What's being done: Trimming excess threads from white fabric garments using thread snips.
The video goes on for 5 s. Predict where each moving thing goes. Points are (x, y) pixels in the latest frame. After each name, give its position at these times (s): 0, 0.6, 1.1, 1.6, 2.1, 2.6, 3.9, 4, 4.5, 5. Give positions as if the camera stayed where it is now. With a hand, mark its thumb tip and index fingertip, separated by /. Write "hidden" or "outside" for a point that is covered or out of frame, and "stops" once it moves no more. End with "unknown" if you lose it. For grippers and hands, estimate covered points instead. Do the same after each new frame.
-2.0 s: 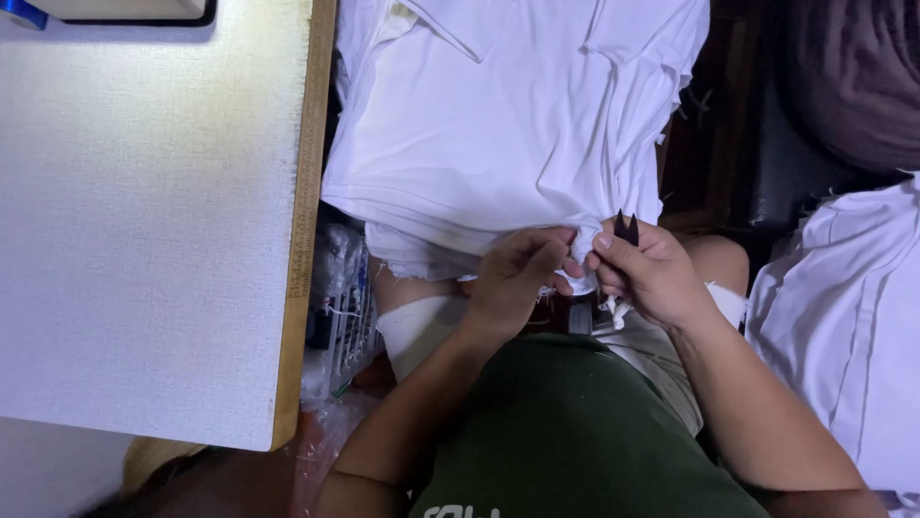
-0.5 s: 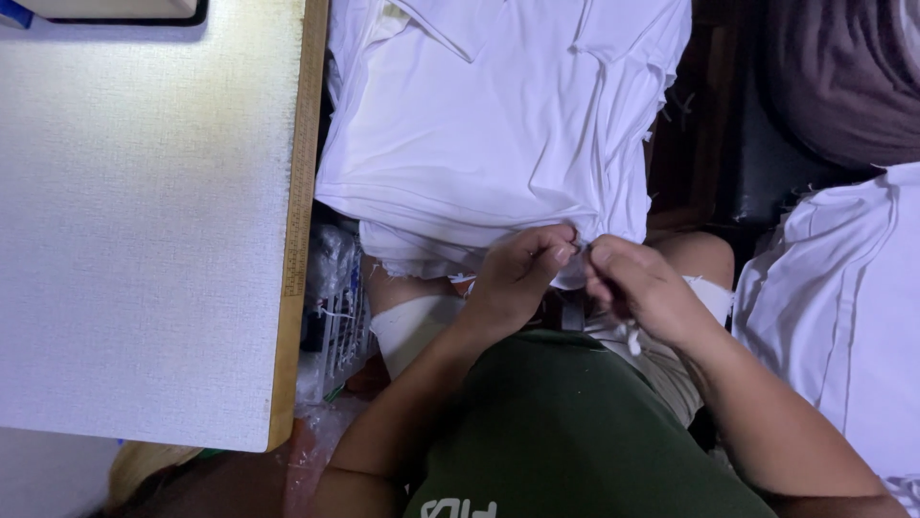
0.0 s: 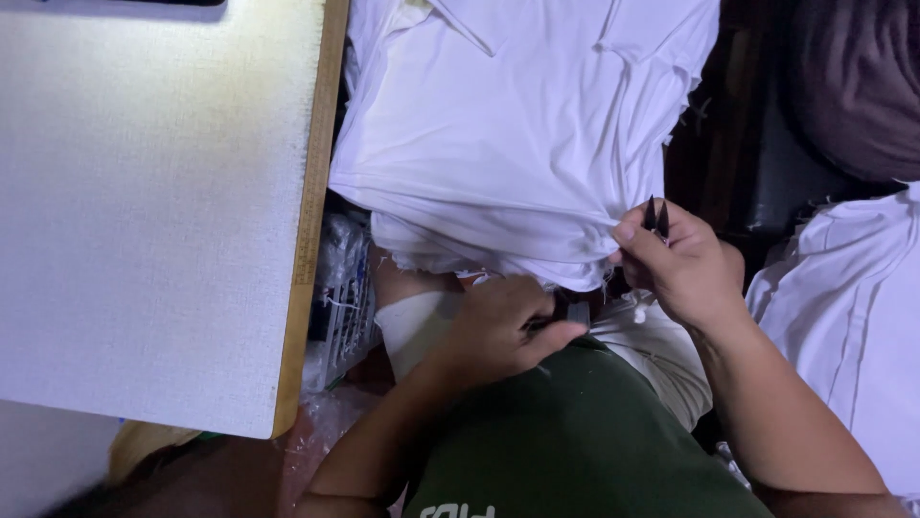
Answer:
black and pink thread snips: (655, 227) (579, 255) (569, 259) (575, 213) (611, 248) (599, 264) (608, 283) (603, 273) (618, 263) (602, 248)
white garment: (517, 112) (520, 74) (494, 85) stops
white garment: hidden (577, 181) (554, 186) (548, 165) (572, 168) stops
left hand: (579, 332)/(545, 319) (474, 69)/(421, 7) (510, 229)/(498, 250) (573, 258)/(564, 264) (560, 224)/(564, 244) (568, 244)/(556, 274) (547, 214)/(541, 248) (558, 215)/(545, 251) (536, 215)/(541, 241) (543, 218)/(546, 242)
right hand: (620, 225)/(622, 233) (573, 267)/(575, 237) (553, 274)/(563, 246) (551, 225)/(544, 216) (587, 251)/(586, 230) (579, 273)/(600, 251) (590, 296)/(601, 259) (585, 272)/(584, 231) (606, 281)/(606, 244) (595, 263)/(603, 228)

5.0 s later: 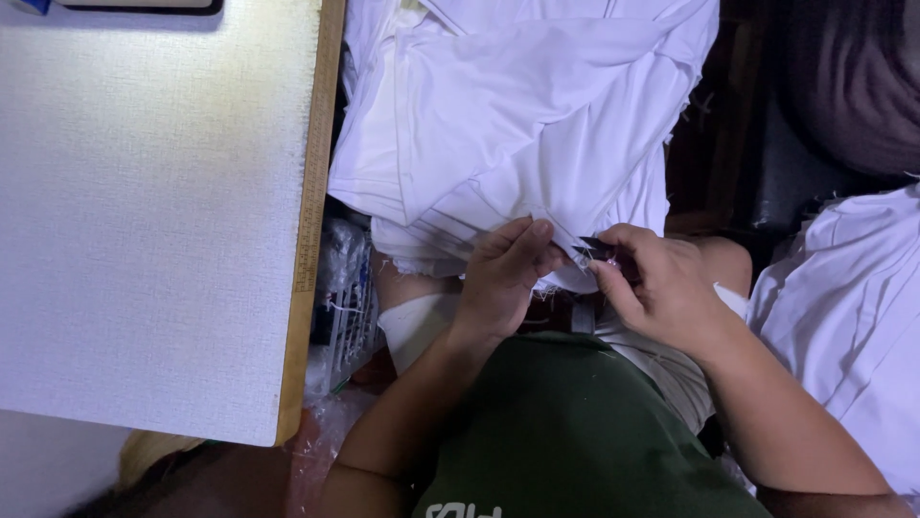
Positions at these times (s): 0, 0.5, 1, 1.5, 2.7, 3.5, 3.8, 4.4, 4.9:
black and pink thread snips: (602, 252) (620, 253) (604, 255) (583, 264) (636, 229) (640, 234) (637, 230) (615, 276) (652, 222)
left hand: (543, 223)/(546, 247) (529, 215)/(538, 236) (538, 219)/(542, 239) (539, 219)/(545, 234) (593, 255)/(596, 238) (589, 250)/(609, 233) (581, 244)/(586, 248) (592, 240)/(600, 261) (593, 284)/(590, 281)
right hand: (596, 267)/(603, 232) (610, 273)/(619, 241) (594, 263)/(597, 242) (584, 268)/(573, 238) (610, 230)/(608, 246) (612, 234)/(611, 251) (608, 231)/(607, 246) (615, 259)/(601, 276) (619, 221)/(622, 230)

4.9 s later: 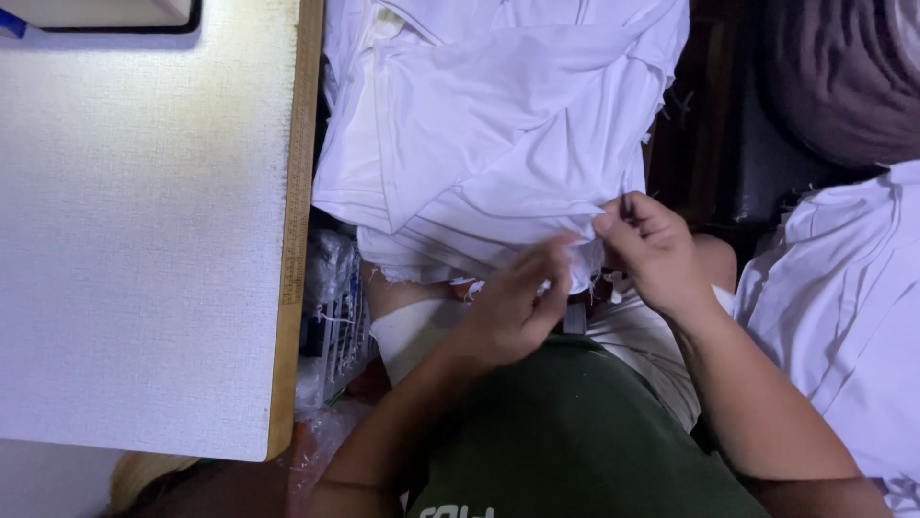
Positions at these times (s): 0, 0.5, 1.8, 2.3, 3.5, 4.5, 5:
black and pink thread snips: (628, 223) (635, 232) (631, 223) (613, 253) (599, 248) (595, 254) (606, 260)
white garment: (546, 167) (515, 109) (481, 109) stops
white garment: hidden (569, 224) (569, 180) stops
left hand: (572, 286)/(570, 283) (535, 176)/(529, 161) (557, 210)/(557, 253) (549, 230)/(550, 248) (558, 229)/(553, 243) (550, 224)/(548, 252) (546, 222)/(544, 247)
right hand: (596, 224)/(600, 232) (604, 226)/(601, 226) (604, 224)/(595, 212) (592, 249)/(588, 258) (584, 257)/(591, 231) (592, 260)/(591, 243) (592, 273)/(599, 247)

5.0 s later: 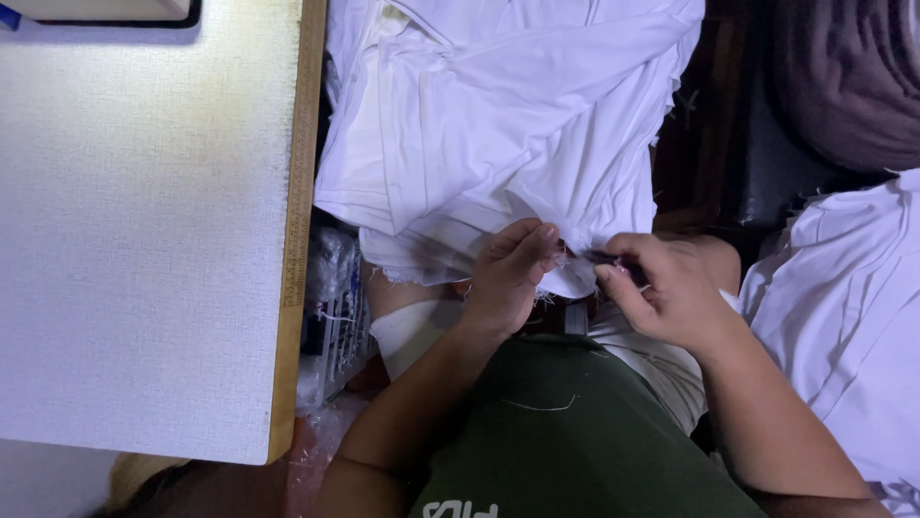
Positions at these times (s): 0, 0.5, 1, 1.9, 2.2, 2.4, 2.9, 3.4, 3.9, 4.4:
black and pink thread snips: (612, 262) (644, 243) (603, 234) (646, 221) (609, 274) (609, 267) (654, 214) (580, 260) (629, 244) (603, 283)
white garment: (572, 178) (572, 174) (569, 171) (574, 165) (574, 167) (576, 167) (570, 167) (517, 98) (503, 109) (503, 109)
left hand: (551, 224)/(550, 249) (552, 222)/(553, 245) (572, 249)/(579, 248) (584, 223)/(594, 229) (583, 233)/(589, 246) (590, 236)/(594, 250) (588, 314)/(549, 342) (464, 119)/(452, 90) (566, 250)/(561, 278) (580, 254)/(563, 279)
right hand: (597, 275)/(605, 249) (613, 248)/(624, 217) (582, 240)/(588, 232) (618, 214)/(618, 222) (611, 258)/(591, 273) (604, 244)/(595, 267) (623, 213)/(622, 224) (577, 271)/(579, 246) (596, 238)/(579, 229) (579, 283)/(567, 259)

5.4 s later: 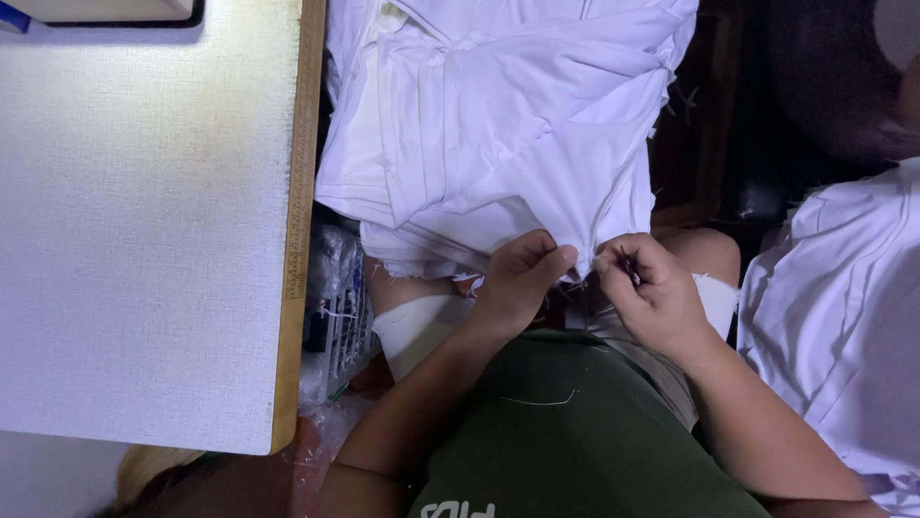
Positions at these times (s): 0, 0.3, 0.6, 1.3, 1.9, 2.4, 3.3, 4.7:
black and pink thread snips: (630, 269) (609, 271) (618, 252) (616, 290) (617, 268) (608, 269) (590, 284) (625, 233)
left hand: (571, 249)/(565, 273) (574, 248)/(563, 274) (565, 239)/(558, 269) (562, 237)/(560, 265) (549, 237)/(550, 260) (543, 237)/(545, 251) (554, 242)/(557, 262) (559, 245)/(571, 230)
right hand: (606, 260)/(602, 260) (600, 271)/(594, 254) (617, 256)/(610, 236) (600, 306)/(601, 270) (613, 284)/(619, 244) (596, 283)/(603, 250) (589, 294)/(585, 278) (597, 232)/(593, 240)

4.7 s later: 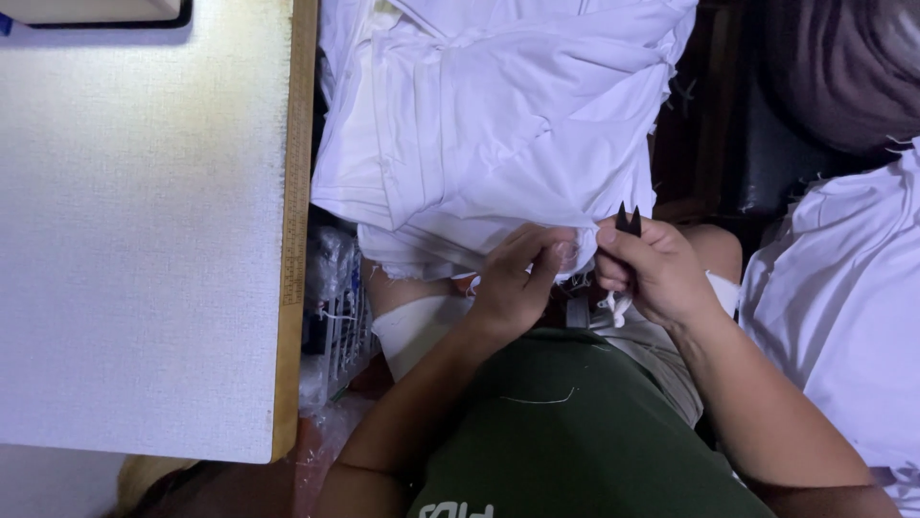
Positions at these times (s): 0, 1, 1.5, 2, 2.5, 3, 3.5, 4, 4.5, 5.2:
black and pink thread snips: (628, 233) (636, 241) (628, 244) (611, 277) (608, 275) (631, 239) (640, 225) (653, 220) (585, 238) (607, 193)
white garment: (566, 178) (572, 180) (570, 180) (573, 182) (574, 182) (573, 182) (566, 180) (567, 182) (517, 101) (496, 100)
left hand: (562, 247)/(574, 231) (571, 241)/(579, 251) (576, 237)/(581, 236) (576, 240)/(585, 244) (575, 243)/(583, 254) (579, 245)/(586, 253) (595, 255)/(586, 245) (563, 302)/(542, 363) (447, 101)/(411, 44) (527, 225)/(537, 246)
right hand: (600, 233)/(596, 241) (606, 245)/(605, 248) (594, 248)/(595, 246) (612, 263)/(593, 270) (602, 259)/(592, 275) (603, 235)/(601, 236) (614, 224)/(609, 228) (630, 220)/(626, 223) (564, 251)/(566, 226) (579, 192)/(571, 189)

